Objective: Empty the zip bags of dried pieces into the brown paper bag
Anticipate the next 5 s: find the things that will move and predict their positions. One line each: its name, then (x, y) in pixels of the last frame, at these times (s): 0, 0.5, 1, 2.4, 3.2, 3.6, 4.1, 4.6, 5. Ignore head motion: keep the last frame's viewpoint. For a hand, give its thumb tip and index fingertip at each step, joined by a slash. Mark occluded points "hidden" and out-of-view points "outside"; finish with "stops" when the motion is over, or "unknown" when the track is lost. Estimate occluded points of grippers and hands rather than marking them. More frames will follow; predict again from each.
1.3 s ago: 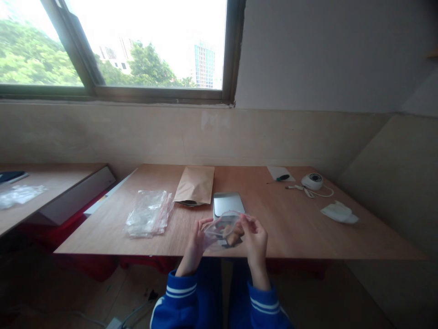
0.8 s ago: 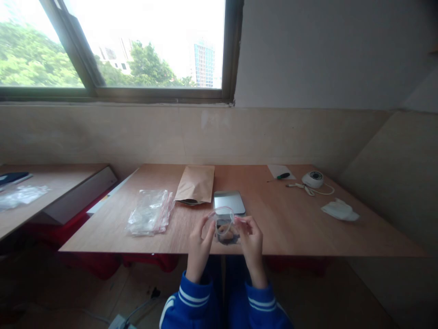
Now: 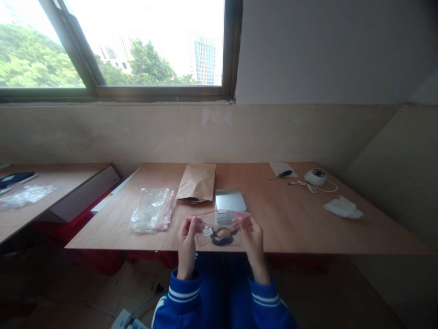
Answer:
left hand: (195, 218)/(199, 223) (207, 222)/(211, 220) (200, 212)/(205, 216) (198, 218)/(202, 217) (199, 220)/(199, 217) (202, 223)/(202, 222) (207, 224)/(206, 224) (209, 224)/(211, 223) (206, 224)/(205, 222)
right hand: (241, 217)/(235, 216) (237, 219)/(230, 214) (251, 215)/(245, 214) (245, 214)/(244, 210) (242, 217)/(238, 215) (242, 217)/(239, 217) (247, 218)/(245, 219) (242, 217)/(239, 214) (238, 218)/(233, 218)

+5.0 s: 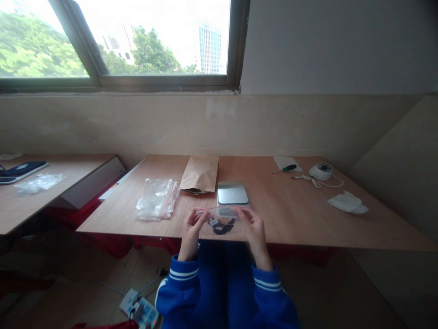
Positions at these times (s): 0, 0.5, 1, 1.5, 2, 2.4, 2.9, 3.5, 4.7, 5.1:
left hand: (207, 213)/(207, 212) (206, 212)/(207, 214) (211, 215)/(211, 215) (211, 213)/(211, 214) (214, 217)/(213, 213) (215, 217)/(215, 216) (216, 217)/(217, 216) (217, 217)/(218, 216) (220, 216)/(221, 215) (221, 216)/(221, 215)
right hand: (238, 209)/(234, 208) (239, 209)/(236, 210) (236, 211)/(231, 209) (236, 210)/(233, 212) (232, 214)/(229, 208) (228, 216)/(226, 216) (230, 216)/(228, 216) (230, 217)/(229, 219) (225, 214)/(229, 215) (224, 213)/(232, 211)

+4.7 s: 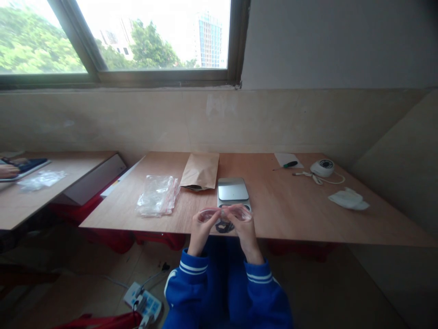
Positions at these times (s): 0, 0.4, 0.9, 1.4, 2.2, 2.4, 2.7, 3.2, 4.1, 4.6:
clear zip bag of dried pieces: (224, 221) (224, 222) (222, 220) (223, 221) (225, 221) (226, 221) (223, 221) (226, 223) (266, 196) (280, 205)
left hand: (220, 212)/(221, 211) (221, 212)/(221, 211) (219, 212)/(218, 211) (222, 211)/(221, 212) (218, 209)/(221, 210) (211, 206)/(218, 213) (204, 205)/(213, 214) (198, 206)/(218, 210) (205, 208)/(212, 208) (191, 211)/(196, 211)
right hand: (225, 210)/(229, 211) (225, 209)/(232, 207) (223, 210)/(230, 206) (225, 211)/(230, 205) (231, 208)/(235, 205) (234, 208)/(235, 203) (230, 209)/(231, 203) (246, 204)/(236, 199) (275, 204)/(277, 201) (285, 210)/(303, 212)

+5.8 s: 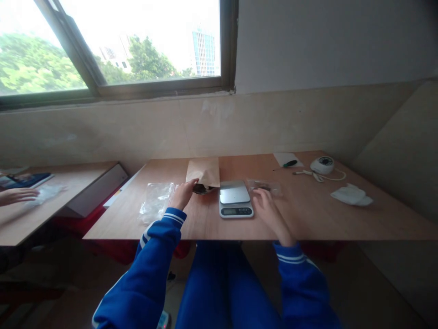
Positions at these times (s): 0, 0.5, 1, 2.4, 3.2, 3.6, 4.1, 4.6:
pale dried slices: hidden hidden (210, 185) (227, 186) stops
dark dried piece: hidden hidden hidden (253, 220) (238, 193) stops
left hand: (192, 185)/(198, 179) (197, 177)/(201, 174) (200, 178)/(203, 175) (196, 177)/(199, 174) (197, 182)/(200, 178) (197, 183)/(200, 179) (196, 183)/(199, 179) (196, 190)/(200, 187)
right hand: (255, 198)/(252, 192) (211, 186)/(203, 182) (215, 187)/(209, 181) (249, 223)/(256, 210) (237, 194)/(241, 180) (231, 192)/(229, 181) (204, 200)/(197, 201) (205, 198)/(201, 192)

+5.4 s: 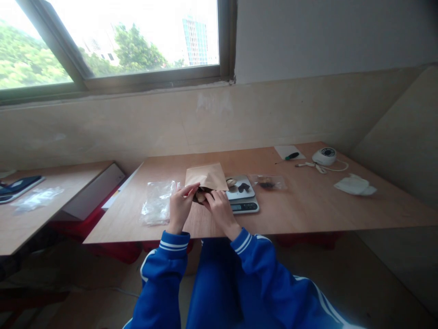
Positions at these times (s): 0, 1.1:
bunch of beige dried slices: (202, 196) (222, 191)
right hand: (204, 201)/(204, 197) (228, 192)/(227, 187)

